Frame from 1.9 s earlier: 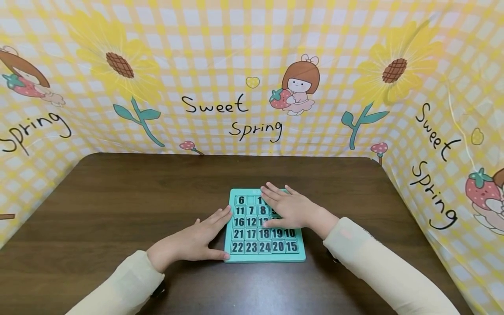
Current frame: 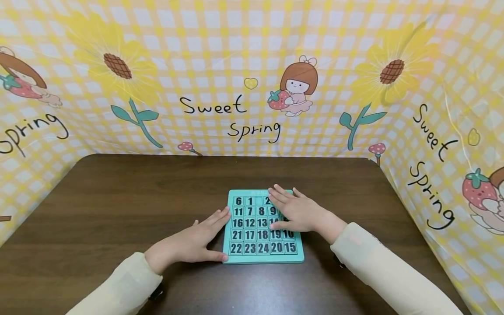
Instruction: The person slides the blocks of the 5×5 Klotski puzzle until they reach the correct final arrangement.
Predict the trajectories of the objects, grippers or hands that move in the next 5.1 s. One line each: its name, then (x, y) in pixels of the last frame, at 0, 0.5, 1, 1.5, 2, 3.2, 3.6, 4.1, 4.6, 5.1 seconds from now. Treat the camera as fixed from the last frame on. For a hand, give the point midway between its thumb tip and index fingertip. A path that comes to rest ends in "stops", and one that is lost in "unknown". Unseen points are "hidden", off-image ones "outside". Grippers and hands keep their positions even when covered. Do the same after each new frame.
teal number tile 3: hidden hidden (283, 201) (280, 201) hidden (272, 201) stops
teal number tile 4: hidden hidden (285, 211) (285, 211) (285, 211) hidden (283, 201) stops
right hand: (260, 209) (254, 207) (279, 208) (276, 210) unknown

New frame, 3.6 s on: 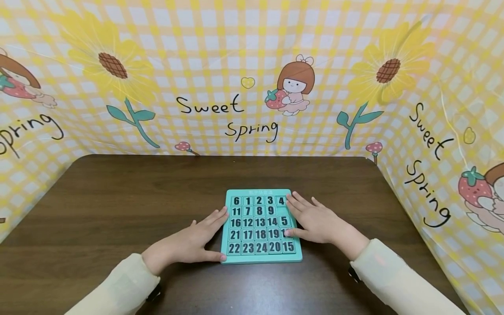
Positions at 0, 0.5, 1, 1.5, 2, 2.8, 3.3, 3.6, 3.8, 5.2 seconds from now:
teal number tile 5: (284, 221) (284, 221) (284, 217) (283, 213) stops
teal number tile 10: (287, 234) (287, 234) (287, 234) (287, 234) (287, 234) (285, 230) (284, 224) stops
teal number tile 15: (288, 247) (288, 247) (288, 247) (288, 247) (288, 247) (288, 247) (288, 247) (288, 247) (288, 247) (286, 233)

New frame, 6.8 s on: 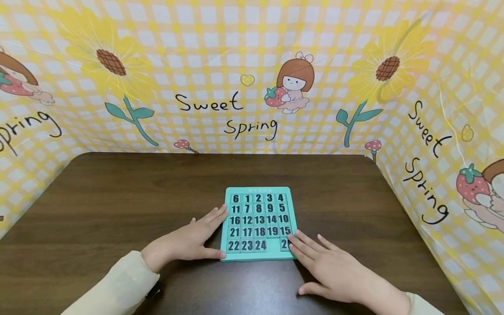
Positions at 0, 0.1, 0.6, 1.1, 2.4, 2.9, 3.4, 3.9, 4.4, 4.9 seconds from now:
teal number tile 23: (247, 245) (247, 245) (247, 245) (247, 245) hidden (258, 246) hidden hidden hidden (261, 246)
teal number tile 22: (234, 246) (234, 246) (234, 246) (234, 246) (234, 246) (234, 246) (234, 246) (234, 246) (247, 245) (248, 246)

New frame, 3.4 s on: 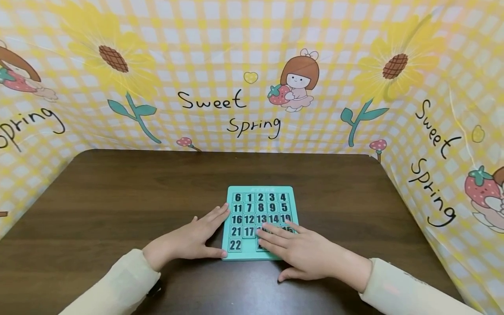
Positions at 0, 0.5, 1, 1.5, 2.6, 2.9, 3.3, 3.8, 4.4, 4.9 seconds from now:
teal number tile 22: (235, 245) (236, 246) (249, 245) stops
teal number tile 21: (236, 232) (236, 232) (236, 232) (236, 232) (236, 246) stops
teal number tile 16: (237, 220) (237, 220) (237, 220) (237, 220) (237, 220) (237, 220) (237, 223) (236, 227) (236, 232) (236, 232)
right hand: (258, 258) (238, 261) (251, 261) (245, 246) (237, 255) (236, 235) unknown

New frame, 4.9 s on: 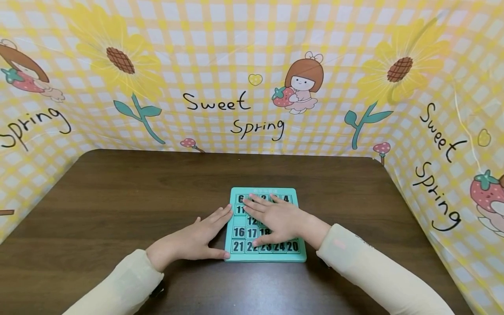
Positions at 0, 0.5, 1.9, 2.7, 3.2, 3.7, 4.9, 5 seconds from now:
teal number tile 6: (241, 199) (241, 199) (241, 199) (241, 205) (240, 210) stops
teal number tile 1: (253, 198) (253, 198) hidden hidden (253, 199) hidden (242, 199) (242, 199)
teal number tile 11: (240, 210) hidden (240, 221) stops

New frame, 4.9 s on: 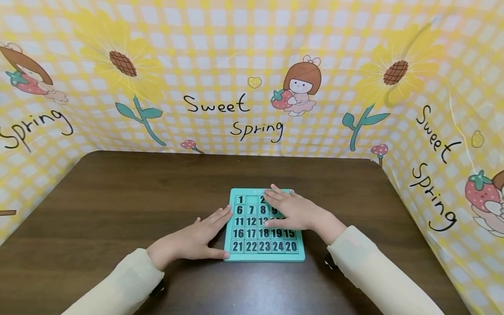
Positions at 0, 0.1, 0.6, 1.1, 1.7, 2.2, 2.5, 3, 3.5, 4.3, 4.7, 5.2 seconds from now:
teal number tile 2: (263, 199) (262, 200) (256, 200) (251, 200) stops
teal number tile 3: hidden hidden hidden hidden hidden (274, 200) (270, 200) (263, 199) stops
teal number tile 4: hidden hidden hidden hidden hidden hidden hidden hidden (285, 200) (283, 200) (279, 200) (274, 199)

